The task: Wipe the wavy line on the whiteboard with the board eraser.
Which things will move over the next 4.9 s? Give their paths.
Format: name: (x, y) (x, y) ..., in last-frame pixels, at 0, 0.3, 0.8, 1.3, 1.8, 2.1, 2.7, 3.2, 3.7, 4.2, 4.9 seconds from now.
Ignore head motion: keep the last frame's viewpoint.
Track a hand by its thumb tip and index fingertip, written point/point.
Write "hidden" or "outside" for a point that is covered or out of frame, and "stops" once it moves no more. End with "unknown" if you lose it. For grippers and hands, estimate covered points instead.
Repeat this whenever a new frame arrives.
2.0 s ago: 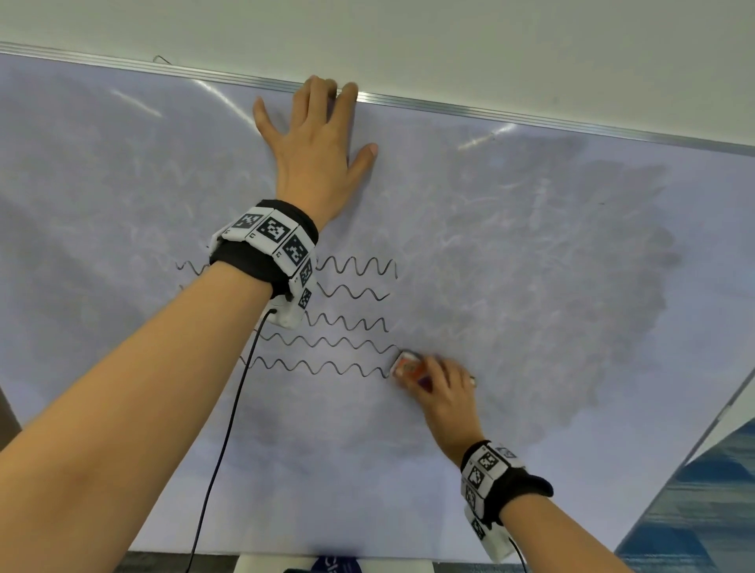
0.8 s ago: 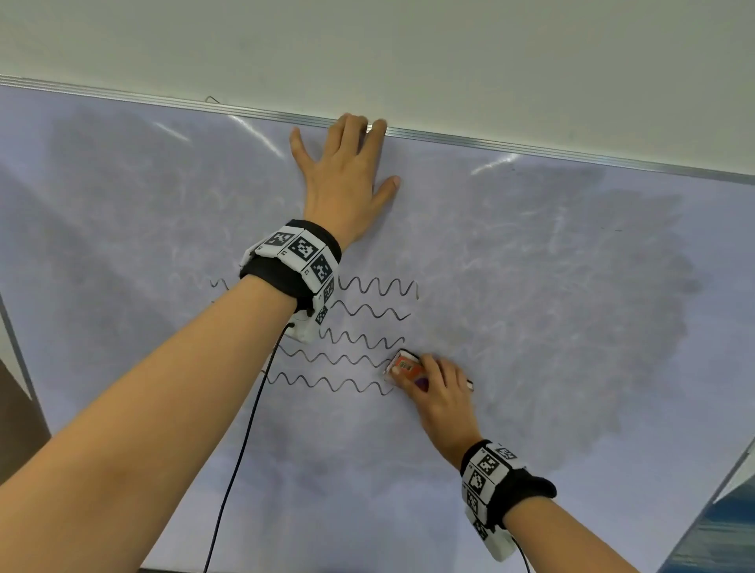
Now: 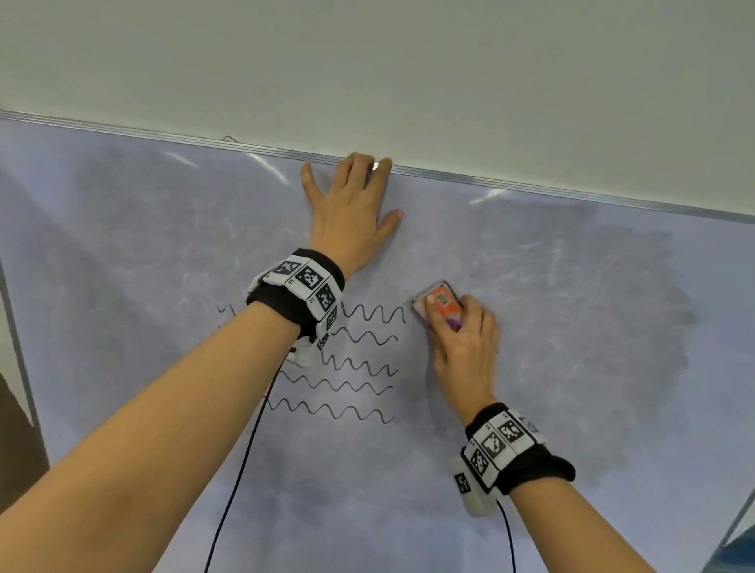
orange and purple board eraser: (446, 311) (419, 358) (408, 360) (401, 345) (385, 350) (393, 308) (373, 315) (355, 314) (341, 304) (320, 325) (301, 322)
left hand: (396, 210)/(382, 166) (394, 210)/(382, 165) (364, 198)/(348, 158) (225, 163)/(215, 141) (215, 156)/(205, 143) (215, 163)/(206, 143) (213, 168)/(206, 141) stops
right hand: (439, 337)/(431, 301) (424, 384)/(400, 346) (415, 388)/(386, 351) (405, 369)/(383, 326) (387, 371)/(365, 333) (390, 331)/(376, 294) (369, 339)/(357, 300) (352, 340)/(339, 299) (341, 332)/(323, 289) (324, 358)/(300, 310) (311, 355)/(279, 312)

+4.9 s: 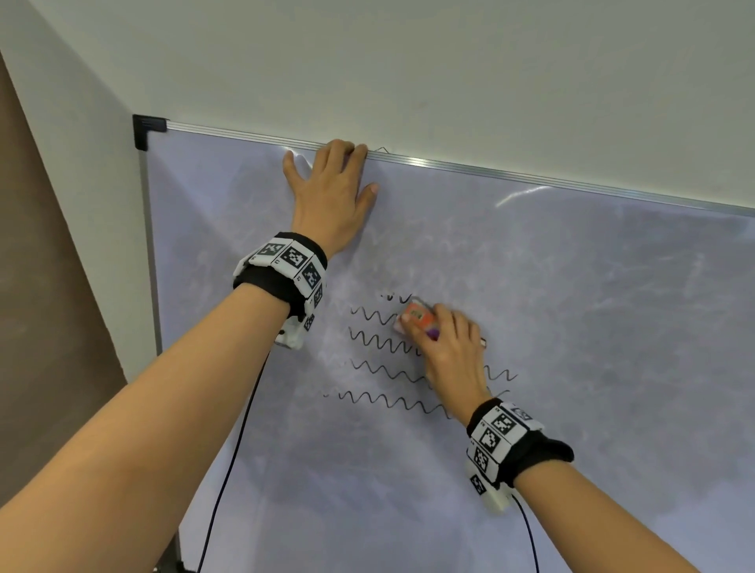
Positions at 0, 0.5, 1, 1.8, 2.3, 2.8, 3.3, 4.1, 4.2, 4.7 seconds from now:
orange and purple board eraser: (428, 325) (414, 320) (404, 308) (370, 312) (397, 326) (425, 328) (449, 341) (463, 393) (465, 398) (501, 414)
left hand: (369, 181)/(359, 151) (352, 179)/(338, 150) (355, 179)/(338, 152) (355, 182)/(338, 152) (356, 183)/(339, 151) (357, 182)/(339, 151) (357, 179)/(341, 153) (397, 193)/(383, 156) stops
right hand: (435, 357)/(411, 315) (420, 353)/(398, 309) (412, 342)/(388, 297) (372, 338)/(350, 299) (402, 350)/(386, 314) (431, 350)/(416, 316) (452, 367)/(434, 333) (473, 411)/(449, 381) (478, 422)/(448, 391) (516, 439)/(489, 403)

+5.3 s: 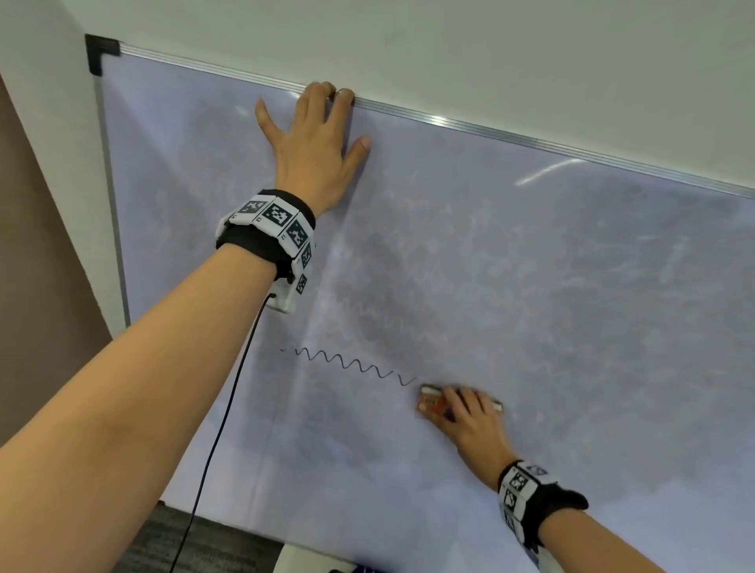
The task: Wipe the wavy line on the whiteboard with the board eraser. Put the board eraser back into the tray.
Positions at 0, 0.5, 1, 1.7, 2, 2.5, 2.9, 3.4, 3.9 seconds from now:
orange and purple board eraser: (449, 402) (419, 382) (372, 366) (303, 371) (295, 337) (325, 411) (372, 395) (400, 571) outside
left hand: (362, 136)/(347, 102) (361, 138)/(348, 103) (271, 149)/(251, 110) (147, 231)/(102, 226) (153, 237)/(116, 236) (155, 243)/(116, 238) (193, 282)/(159, 265) (341, 479)/(345, 471) (322, 560)/(326, 544)
right hand: (462, 415)/(428, 395) (433, 407)/(397, 379) (374, 371)/(363, 371) (302, 378)/(291, 378) (301, 342)/(283, 343) (321, 412)/(306, 413) (373, 411)/(362, 382) outside/(392, 556) outside

